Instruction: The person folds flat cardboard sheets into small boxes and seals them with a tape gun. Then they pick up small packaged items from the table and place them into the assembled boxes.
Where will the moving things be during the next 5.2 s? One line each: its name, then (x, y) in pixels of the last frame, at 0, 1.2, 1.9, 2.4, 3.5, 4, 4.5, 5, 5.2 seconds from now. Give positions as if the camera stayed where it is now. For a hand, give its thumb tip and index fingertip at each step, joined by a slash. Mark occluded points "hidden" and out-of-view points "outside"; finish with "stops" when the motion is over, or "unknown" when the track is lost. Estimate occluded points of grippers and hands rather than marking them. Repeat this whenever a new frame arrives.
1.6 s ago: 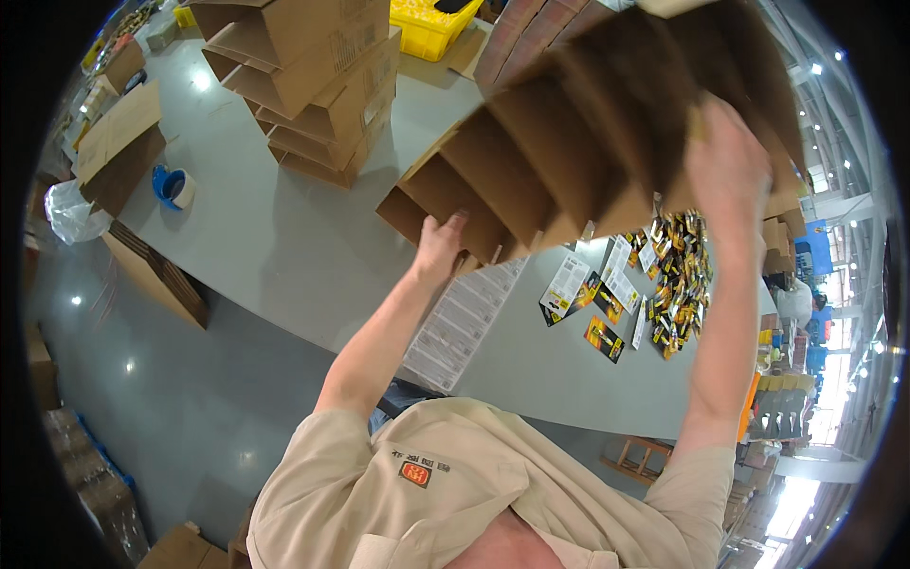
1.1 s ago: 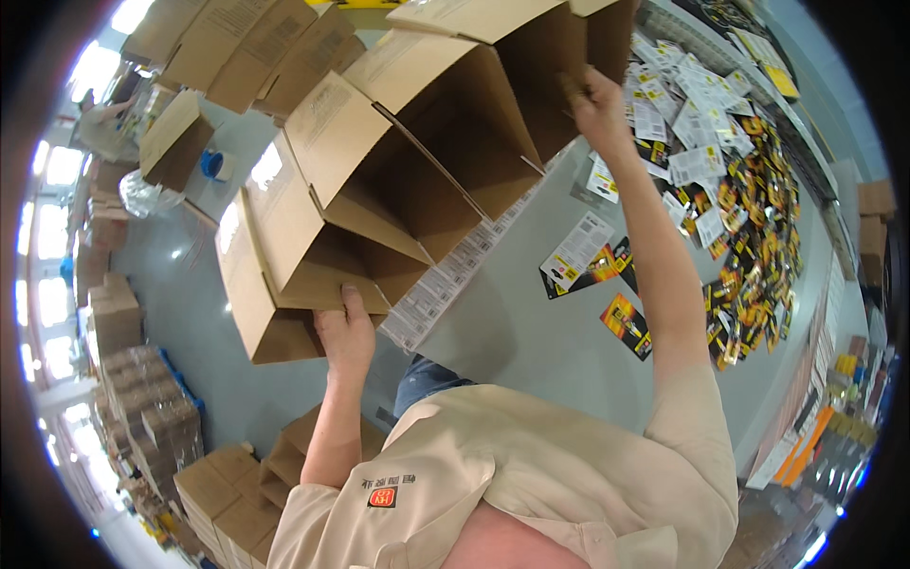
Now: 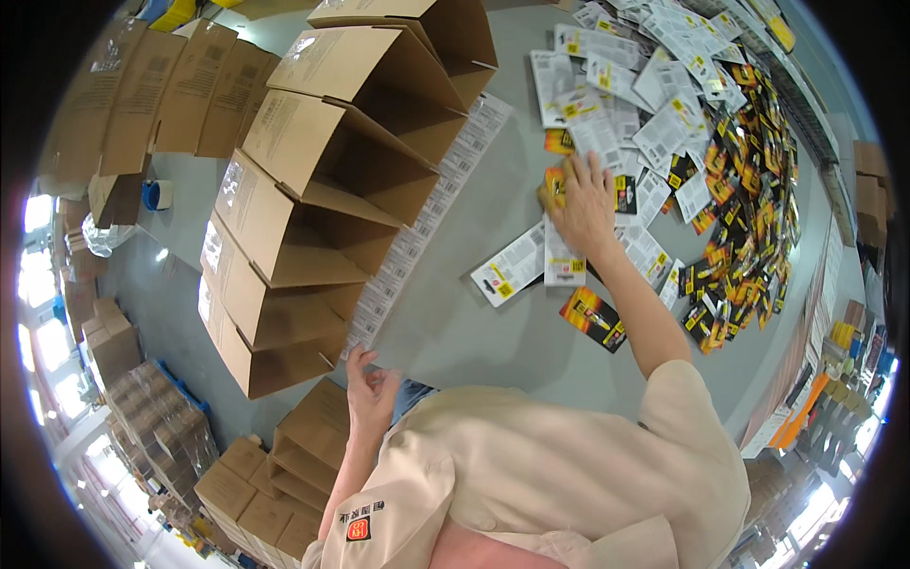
stack of glue blister packs: hidden (455, 355) (445, 352) (486, 369) (464, 366) (476, 367) (489, 363) stops
glue blister pack: (594, 319) (534, 319) (547, 294) (547, 294) (454, 365) hidden hidden hidden hidden
glue blister pack: hidden hidden hidden (603, 343) (571, 340) (573, 339) (573, 339) (492, 365) (491, 364)
left hand: (393, 376)/(361, 347) (455, 335)/(463, 311) (450, 317)/(470, 306) (505, 341)/(521, 325) (473, 341)/(490, 321) (492, 336)/(504, 320) (507, 333)/(521, 322) (489, 324)/(498, 315) (494, 329)/(506, 312)
right hand: (546, 186)/(573, 154) (525, 302)/(531, 290) (600, 232)/(641, 240) (541, 354)/(546, 332) (554, 329)/(569, 325) (498, 361)/(524, 345) (543, 332)/(560, 327) (511, 353)/(527, 337) (517, 359)/(538, 341)

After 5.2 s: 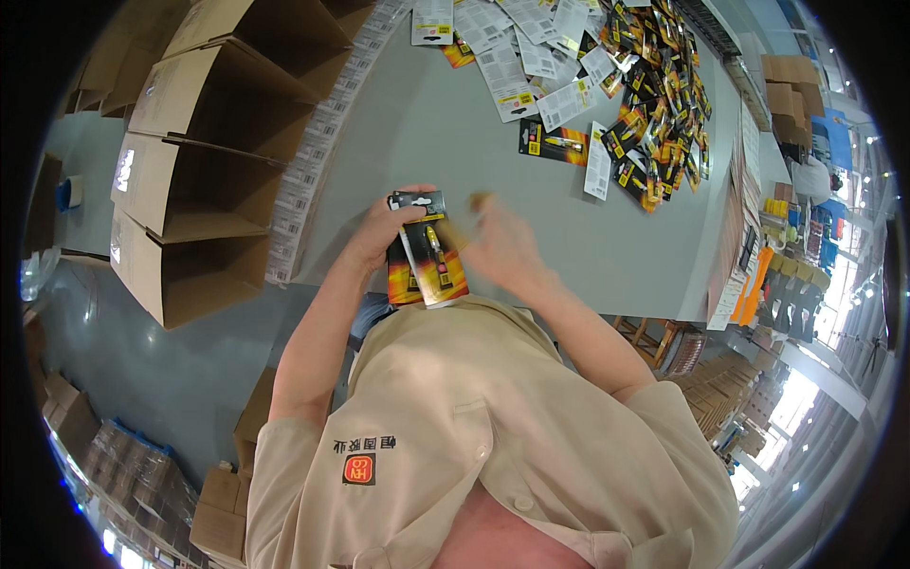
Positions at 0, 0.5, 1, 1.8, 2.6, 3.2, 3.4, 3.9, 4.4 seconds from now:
stack of glue blister packs: (425, 250) (436, 248) (443, 252) (437, 253) (419, 260) (429, 265) (434, 262) (427, 270) (440, 268)
glue blister pack: (599, 159) (594, 169) (451, 245) hidden hidden hidden hidden hidden hidden
glue blister pack: (566, 104) (566, 104) (566, 104) (566, 104) (414, 259) (427, 266) (435, 262) hidden hidden
left hand: (426, 205)/(434, 191) (443, 196)/(455, 190) (447, 213)/(458, 199) (445, 216)/(449, 205) (420, 213)/(434, 198) (423, 215)/(432, 204) (423, 206)/(435, 205) (416, 218)/(423, 197) (437, 233)/(442, 207)
right hand: (460, 225)/(477, 206) (584, 179)/(608, 179) (538, 168)/(557, 167) (453, 222)/(480, 174) (584, 278)/(604, 300) (506, 66)/(531, 60) (552, 88)/(552, 89) (504, 163)/(490, 133) (447, 277)/(448, 225)

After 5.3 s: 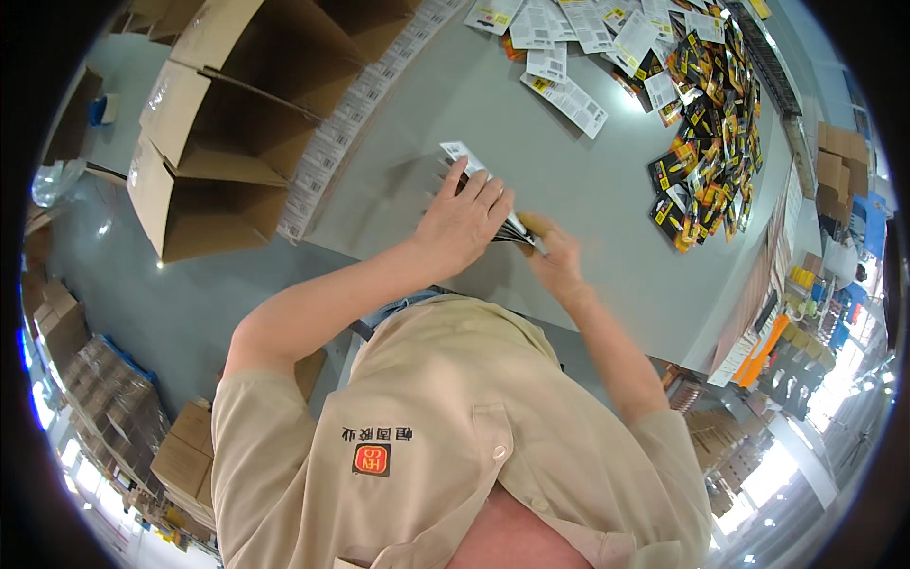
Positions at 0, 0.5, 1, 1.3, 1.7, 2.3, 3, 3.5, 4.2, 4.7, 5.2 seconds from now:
stack of glue blister packs: (491, 206) (465, 193) (247, 197) (216, 200) hidden hidden hidden hidden hidden (226, 200) (226, 200)
glue blister pack: hidden hidden hidden hidden (507, 346) (507, 346) (507, 346) (485, 329) (559, 360) (566, 299) (468, 242)
glue blister pack: (564, 102) (564, 102) (564, 102) (564, 102) (564, 102) (564, 102) (564, 102) (564, 102) (564, 102) (564, 102) (510, 143)
left hand: (481, 230)/(502, 192) (409, 235)/(396, 156) (166, 177)/(174, 175) (158, 186)/(167, 160) (373, 265)/(398, 209) (604, 353)/(641, 342) (628, 322)/(670, 292) (635, 316)/(679, 286) (616, 345)/(646, 322) (596, 287)/(608, 277) (468, 191)/(458, 184)
right hand: (518, 237)/(515, 213) (502, 234)/(501, 220) (287, 207)/(294, 209) (249, 190)/(263, 209) (333, 335)/(336, 326) (486, 332)/(481, 332) (495, 337)/(493, 341) (476, 321)/(473, 326) (555, 354)/(557, 353) (565, 321)/(578, 303) (532, 190)/(535, 182)

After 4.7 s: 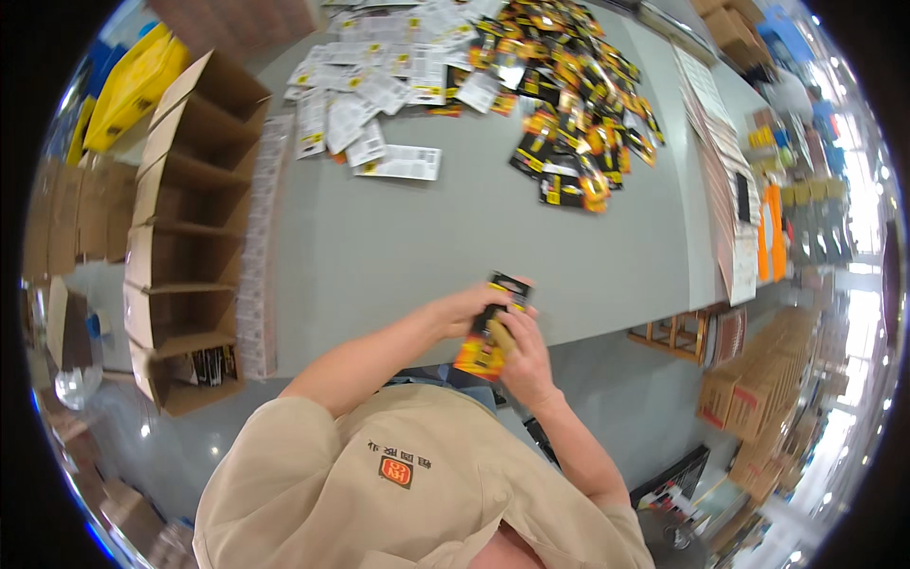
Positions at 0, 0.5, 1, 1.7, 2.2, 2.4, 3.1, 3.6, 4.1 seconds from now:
stack of glue blister packs: hidden hidden (391, 323) (392, 358) (377, 340) (375, 340) (383, 334) (386, 327) (374, 331)
glue blister pack: (493, 326) (386, 323) (406, 346) hidden hidden hidden hidden hidden hidden
glue blister pack: (398, 162) (378, 227) (380, 306) (392, 355) (378, 338) (377, 339) hidden hidden hidden
left hand: (513, 299)/(529, 282) (367, 284)/(365, 282) (352, 307)/(379, 290) (373, 332)/(375, 313) (356, 307)/(365, 290) (355, 309)/(366, 292) (363, 290)/(382, 281) (365, 291)/(381, 275) (358, 289)/(370, 280)
right hand: (507, 345)/(502, 323) (415, 253)/(417, 244) (392, 326)/(394, 298) (318, 150)/(323, 108) (401, 202)/(426, 178) (402, 201)/(412, 187) (389, 201)/(395, 166) (393, 188)/(376, 173) (377, 317)/(388, 307)

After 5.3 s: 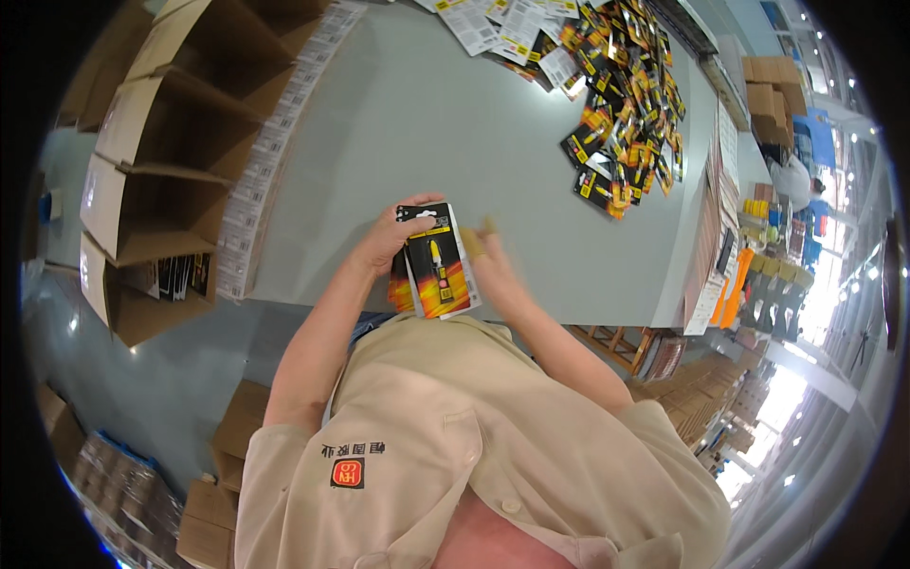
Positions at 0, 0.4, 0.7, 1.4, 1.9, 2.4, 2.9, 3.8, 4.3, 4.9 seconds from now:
stack of glue blister packs: (432, 260) (418, 266) (422, 264) (421, 268) (431, 273) (431, 275) (440, 270) (436, 280) (450, 274) (442, 278)
glue blister pack: (586, 138) (580, 139) (511, 159) (432, 265) (445, 273) hidden hidden hidden hidden hidden
glue blister pack: hidden hidden hidden hidden (546, 200) (546, 200) (453, 266) hidden hidden hidden
glue blister pack: hidden hidden (570, 141) (570, 141) (570, 141) (570, 141) (570, 141) (438, 281) hidden hidden
glue blister pack: hidden hidden hidden hidden (600, 183) (600, 183) (600, 183) (554, 196) (465, 266) (454, 274)
left hand: (435, 221)/(445, 204) (424, 217)/(435, 213) (429, 205)/(445, 211) (433, 224)/(442, 214) (448, 214)/(457, 217) (452, 227)/(461, 218) (449, 225)/(453, 219) (449, 229)/(457, 218) (466, 236)/(464, 230) (447, 229)/(459, 218)
right hand: (459, 241)/(467, 226) (571, 129)/(591, 146) (523, 173)/(534, 163) (558, 205)/(571, 207) (501, 243)/(508, 239) (467, 263)/(468, 242) (471, 258)/(481, 256) (558, 204)/(552, 206) (482, 268)/(488, 251) (562, 172)/(577, 177)

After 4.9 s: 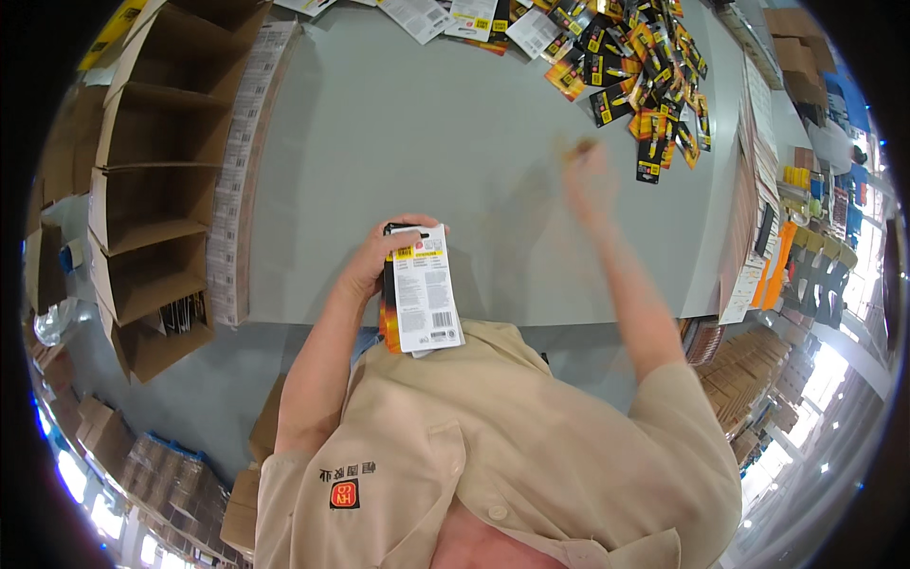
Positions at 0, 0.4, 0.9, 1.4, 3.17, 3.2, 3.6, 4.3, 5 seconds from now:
stack of glue blister packs: (421, 289) (409, 269) (385, 280) (376, 230) (163, 263) stops
glue blister pack: (424, 289) (409, 267) hidden hidden hidden hidden hidden hidden hidden
glue blister pack: (614, 102) (589, 119) (594, 119) (594, 119) (594, 119) (594, 119) (594, 119) (594, 119) hidden
left hand: (417, 239)/(433, 224) (396, 216)/(410, 204) (388, 297)/(355, 233) (403, 271)/(378, 222) (91, 246)/(73, 235) (86, 265)/(69, 251) (344, 250)/(318, 209) (352, 248)/(329, 211) (329, 240)/(339, 227)
right hand: (553, 155)/(577, 157) (556, 137)/(596, 129) (391, 317)/(391, 241) (424, 268)/(402, 248) (308, 215)/(322, 191) (318, 200)/(332, 173) (322, 8)/outside (382, 59)/(405, 7) (374, 237)/(364, 200)

